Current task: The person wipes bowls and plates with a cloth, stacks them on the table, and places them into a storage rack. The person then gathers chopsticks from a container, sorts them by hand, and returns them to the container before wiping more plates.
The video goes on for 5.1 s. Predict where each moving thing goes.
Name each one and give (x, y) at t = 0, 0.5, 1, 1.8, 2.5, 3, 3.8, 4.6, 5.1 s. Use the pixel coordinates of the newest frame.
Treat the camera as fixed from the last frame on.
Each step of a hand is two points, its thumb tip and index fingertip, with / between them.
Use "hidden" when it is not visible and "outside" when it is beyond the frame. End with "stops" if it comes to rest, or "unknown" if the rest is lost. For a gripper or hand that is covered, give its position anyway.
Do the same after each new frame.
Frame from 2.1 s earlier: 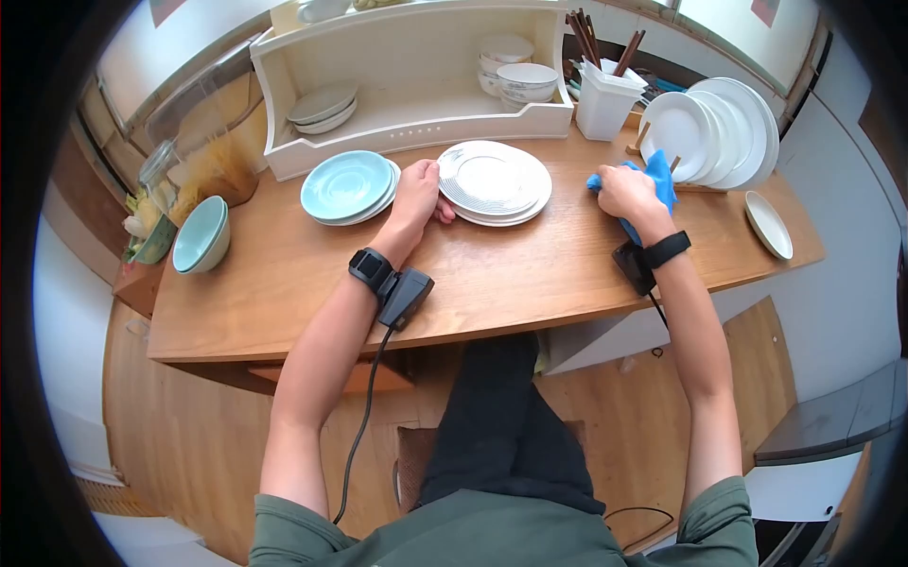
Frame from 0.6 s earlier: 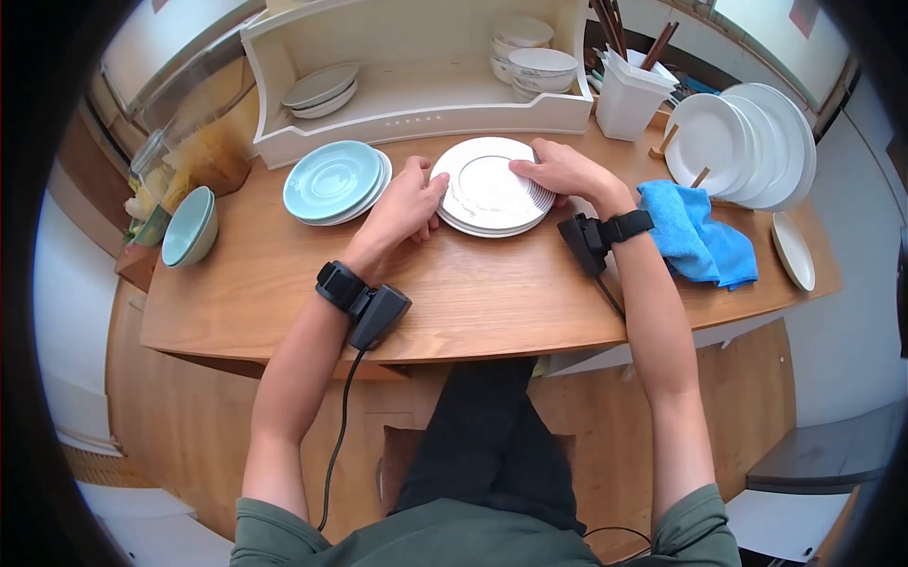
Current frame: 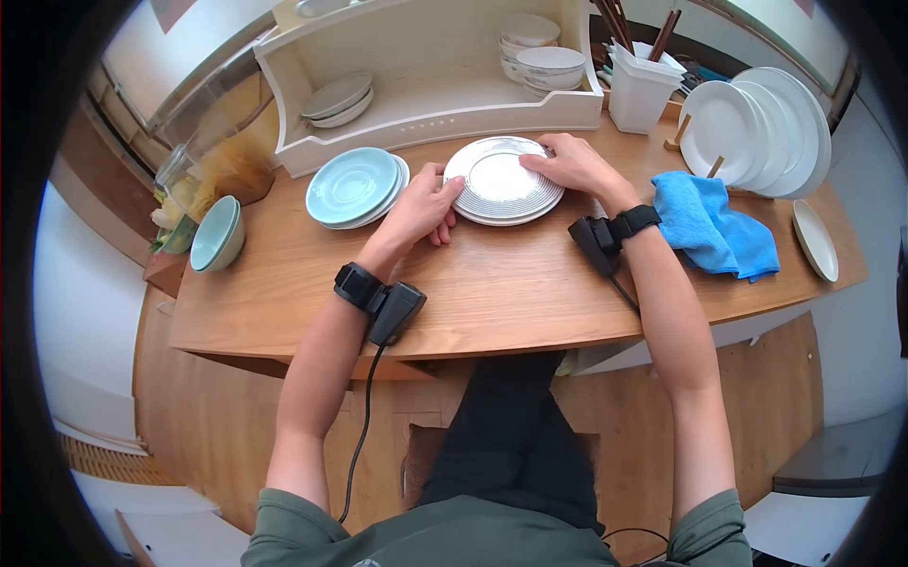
white plate with striped rim: (504, 177) (505, 179) (504, 204) stops
light blue plate: (352, 184) (352, 184) (352, 183) (351, 157) (483, 183) stops
left hand: (462, 175)/(451, 177) (432, 162)/(432, 167) (302, 178)/(302, 216) (310, 161)/(308, 190) (445, 172)/(428, 208) (461, 204)/(423, 222) (500, 239)/(441, 159) (360, 171)/(359, 173) (333, 195)/(317, 228)
right hand: (522, 156)/(540, 151) (527, 147)/(543, 157) (521, 152)/(546, 178) (530, 146)/(557, 180) (530, 140)/(555, 182) (515, 151)/(529, 161) (533, 106)/(501, 129) (508, 127)/(499, 139) (509, 160)/(499, 143)

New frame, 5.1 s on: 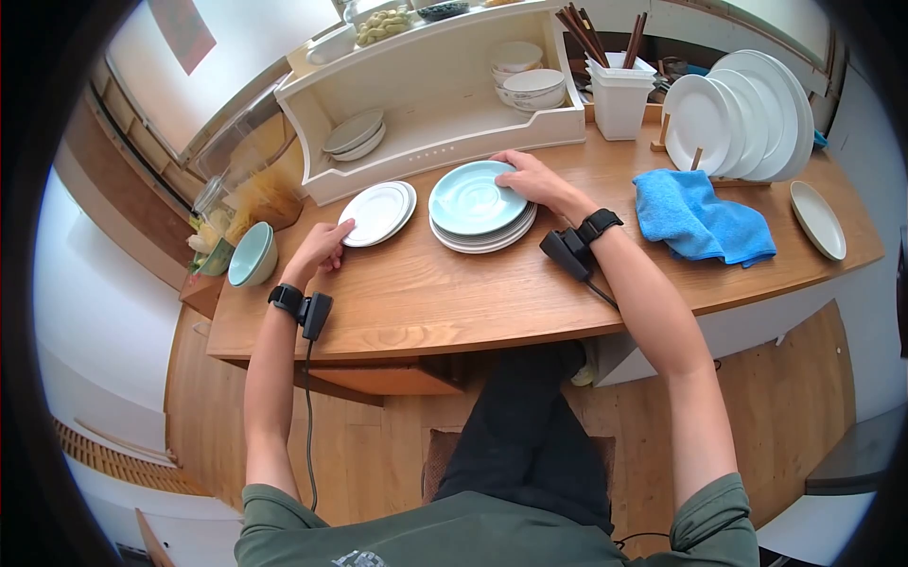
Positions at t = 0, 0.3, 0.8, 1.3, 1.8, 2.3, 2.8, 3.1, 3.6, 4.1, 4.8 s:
small white rimmed plate: (373, 214) (371, 212) (392, 182) (477, 189) (478, 193) (480, 192) (494, 175) (495, 174) (481, 194) (488, 185) (492, 174)
left hand: (352, 219)/(340, 247) (350, 218)/(336, 243) (353, 172)/(360, 186) (439, 180)/(434, 207) (339, 195)/(339, 228) (359, 226)/(352, 246) (343, 221)/(343, 239) (337, 216)/(337, 236) (346, 223)/(346, 241) (349, 227)/(351, 243) (335, 217)/(340, 233)
right hand: (498, 178)/(490, 164) (500, 180)/(492, 165) (491, 166)/(491, 166) (489, 173)/(491, 163) (494, 176)/(488, 161) (497, 177)/(494, 162) (512, 158)/(510, 143) (516, 150)/(512, 137) (498, 174)/(510, 165) (503, 164)/(518, 163) (510, 150)/(520, 148)

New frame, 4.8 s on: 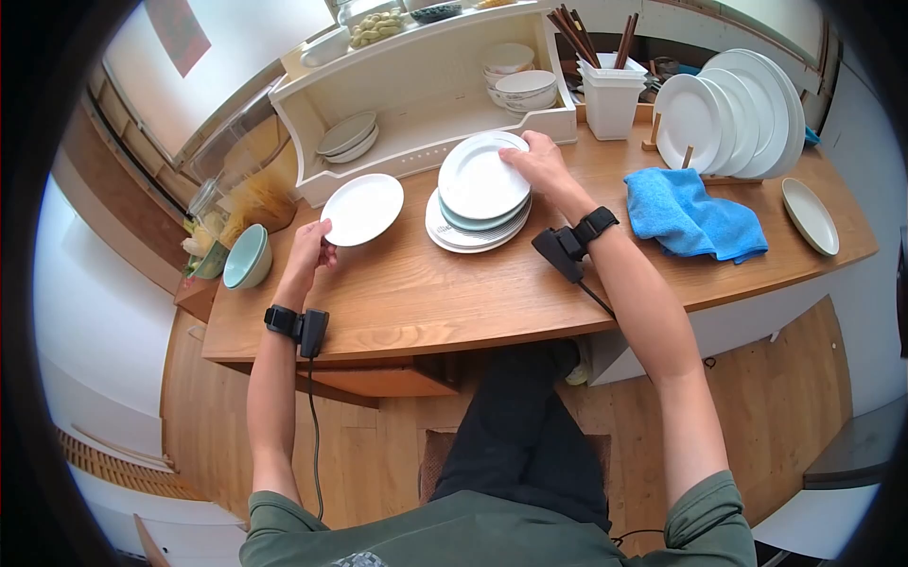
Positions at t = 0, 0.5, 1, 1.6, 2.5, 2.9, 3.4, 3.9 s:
light blue plate: (484, 191) (521, 145) (489, 169) (476, 186) (466, 200) (453, 202) stops
small white rimmed plate: (484, 174) (529, 132) (496, 154) (488, 167) (479, 189) (461, 185) (451, 192) (453, 187)
plain white plate: (362, 208) (431, 191) (465, 204) (453, 208) stops
left hand: (329, 218)/(334, 234) (390, 191)/(393, 212) (431, 198)/(428, 221) (442, 249)/(430, 193) (431, 216)/(431, 207) (417, 193)/(429, 201) (421, 194)/(425, 193) (421, 191)/(433, 208)
right hand: (502, 151)/(512, 149) (548, 123)/(553, 126) (516, 134)/(523, 135) (502, 142)/(509, 143) (487, 169)/(487, 161) (486, 168)/(488, 162) (471, 175)/(473, 161) (480, 176)/(475, 165)

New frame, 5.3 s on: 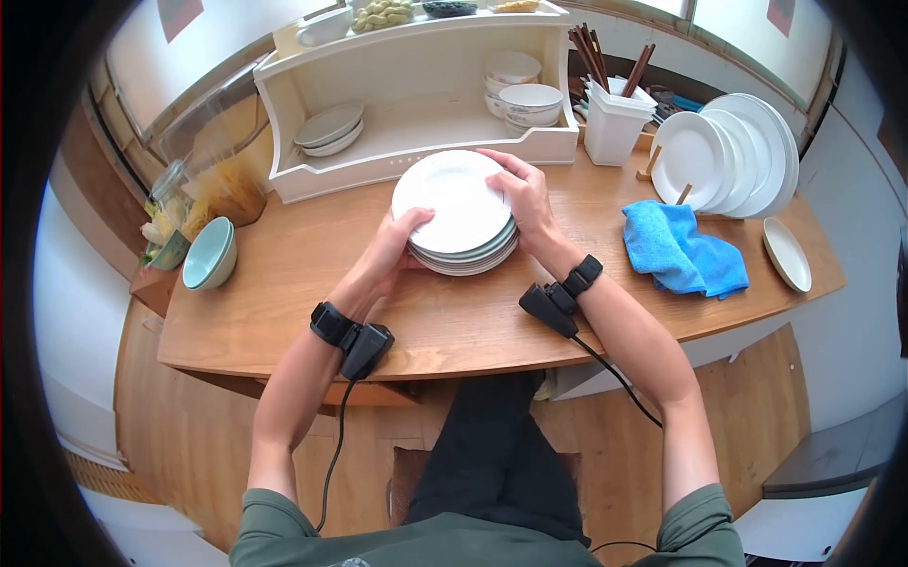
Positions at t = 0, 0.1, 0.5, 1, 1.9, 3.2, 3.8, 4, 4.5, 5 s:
white plate with striped rim: (461, 231) (461, 231) (458, 222) (424, 133) (455, 125) stops
large white plate: (463, 235) (462, 235) (460, 226) (428, 135) (456, 129) stops
light blue plate: (457, 214) (457, 214) (451, 210) (413, 127) (453, 115) (462, 119) stops
small white rimmed plate: (451, 201) (453, 201) (446, 201) (403, 121) (451, 108) (461, 113) stops
plain white plate: (458, 223) (458, 222) (455, 216) (419, 130) (455, 119) (461, 123) stops
light blue bowl: (207, 251) (207, 251) (207, 251) (207, 251) (207, 251) (207, 251) (207, 251) (206, 251) (238, 246) (404, 212)
light blue bowl: (217, 259) (217, 259) (217, 259) (217, 259) (217, 259) (217, 259) (217, 259) (217, 262) (247, 259) (409, 232)
left hand: (429, 206)/(429, 206) (433, 205)/(435, 206) (426, 210)/(433, 207) (385, 135)/(391, 130) (438, 109)/(440, 120) (392, 98)/(385, 107) (193, 258)/(187, 286) (202, 271)/(193, 293) (224, 271)/(218, 286) (366, 228)/(349, 247)
right hand: (487, 178)/(476, 157) (490, 175)/(478, 153) (488, 164)/(472, 152) (503, 149)/(493, 139) (493, 158)/(492, 152) (486, 168)/(484, 161) (481, 186)/(480, 174) (489, 187)/(486, 176) (491, 189)/(485, 182) (504, 179)/(496, 175)

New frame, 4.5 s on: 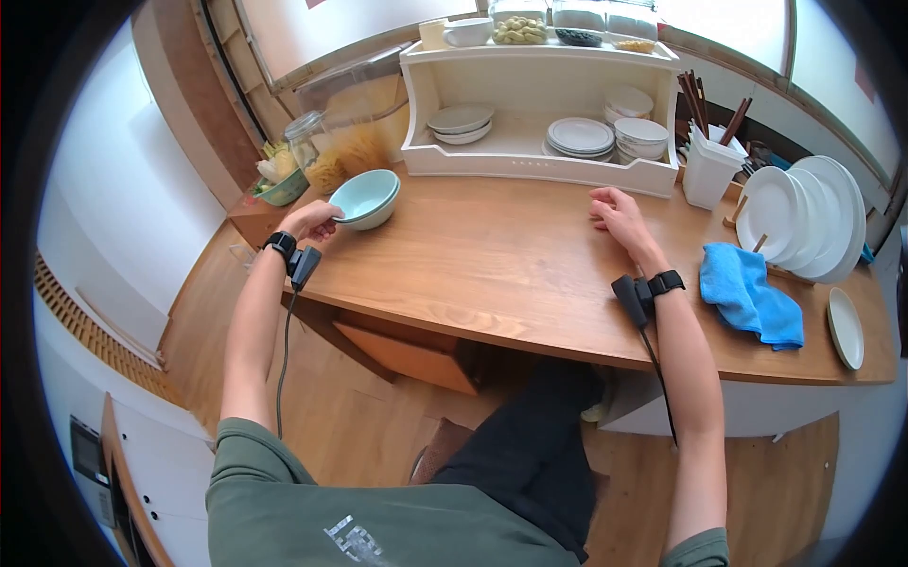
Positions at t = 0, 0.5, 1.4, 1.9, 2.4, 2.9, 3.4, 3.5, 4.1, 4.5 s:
blue cloth: (748, 296) (748, 296) (748, 296) (718, 287) (574, 199) (570, 211) (637, 183) (624, 158) (633, 133) (728, 170)
light blue bowl: (363, 196) (519, 203) (553, 217) (550, 208) (550, 197) (549, 197) (556, 191) (559, 184) (555, 167) (558, 175)
light blue bowl: (369, 208) (522, 217) (555, 229) stops
left hand: (343, 213)/(334, 223) (485, 207)/(466, 219) (516, 198)/(495, 207) (514, 182)/(503, 200) (520, 173)/(514, 194) (521, 175)/(511, 197) (518, 169)/(511, 194) (516, 163)/(513, 190) (506, 153)/(511, 179) (510, 155)/(510, 182)
right hand: (596, 201)/(591, 195) (608, 196)/(602, 191) (628, 198)/(625, 194) (709, 270)/(717, 246) (557, 180)/(560, 152) (549, 221)/(531, 213) (637, 151)/(629, 122) (623, 126)/(623, 109) (636, 102)/(637, 109) (735, 96)/(737, 119)

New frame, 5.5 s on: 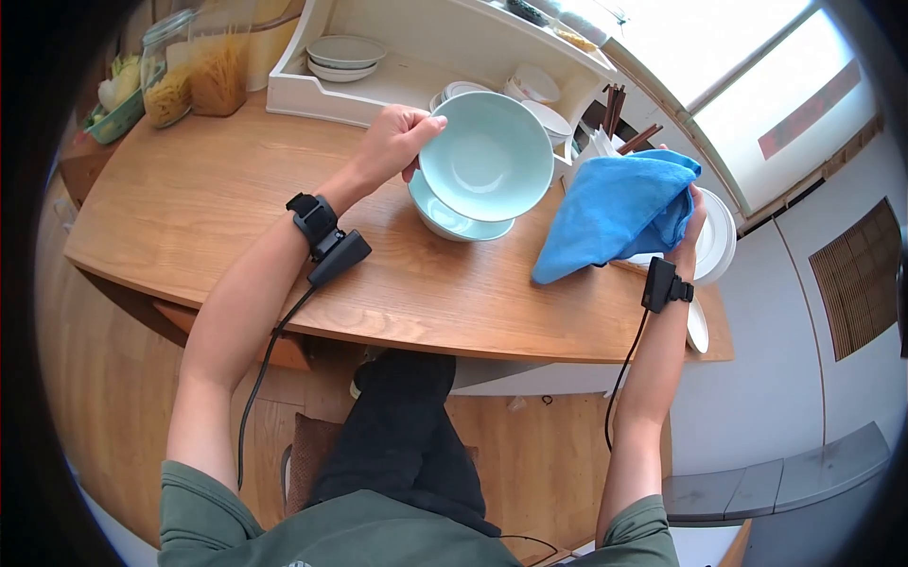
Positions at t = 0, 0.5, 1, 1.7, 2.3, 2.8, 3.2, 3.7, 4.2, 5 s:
blue cloth: (620, 210) (580, 141) (528, 134) (523, 119) (540, 131) (524, 138) (522, 149) (605, 147) (650, 176) (646, 197)
light blue bowl: (485, 156) (497, 167) (495, 143) (470, 101) (501, 115) (471, 123) (479, 139) (469, 133) (468, 155) (452, 182)
left hand: (446, 118)/(432, 151) (459, 129)/(446, 162) (459, 113)/(448, 134) (436, 141)/(442, 120) (453, 115)/(476, 114) (417, 106)/(438, 109) (434, 101)/(457, 117) (426, 97)/(445, 109) (448, 112)/(448, 132) (437, 130)/(435, 149)
right hand: (687, 177)/(660, 161) (621, 103)/(586, 99) (520, 125)/(523, 102) (527, 90)/(536, 59) (550, 100)/(555, 76) (530, 105)/(537, 73) (527, 117)/(526, 76) (658, 116)/(658, 94) (698, 147)/(697, 127) (680, 167)/(681, 155)

